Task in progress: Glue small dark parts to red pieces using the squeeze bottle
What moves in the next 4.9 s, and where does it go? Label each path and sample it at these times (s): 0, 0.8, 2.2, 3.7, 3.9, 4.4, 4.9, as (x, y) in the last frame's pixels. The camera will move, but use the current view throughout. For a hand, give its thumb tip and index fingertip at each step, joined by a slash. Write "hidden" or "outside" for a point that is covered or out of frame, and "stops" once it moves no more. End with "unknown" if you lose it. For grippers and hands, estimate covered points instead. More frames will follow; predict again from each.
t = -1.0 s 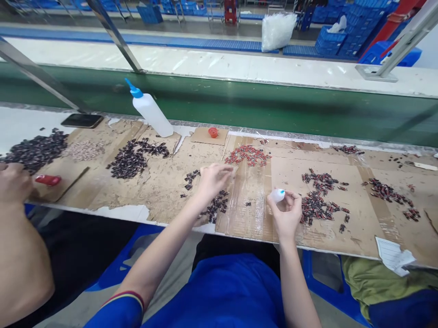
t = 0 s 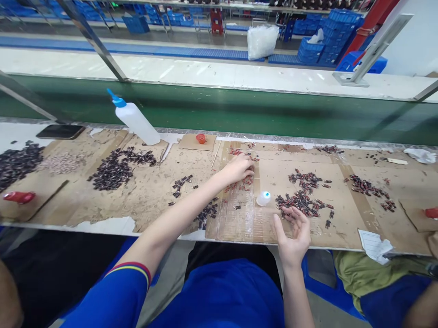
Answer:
small squeeze bottle with teal tip: (264, 199) (264, 199) (264, 199) (264, 199) (264, 199) (274, 207) (265, 210)
small dark part: (238, 207) (240, 216) (240, 213) hidden hidden hidden hidden
left hand: (252, 173)/(252, 171) (239, 212)/(240, 210) (237, 215)/(243, 213) (222, 198)/(229, 199) (214, 196)/(221, 198) (240, 213)/(242, 214) (235, 212)/(239, 208)
right hand: (276, 217)/(291, 208) (241, 217)/(238, 217) (241, 213)/(241, 214) (285, 212)/(287, 208) (266, 206)/(276, 195) (266, 210)/(273, 204) (263, 204)/(262, 210)

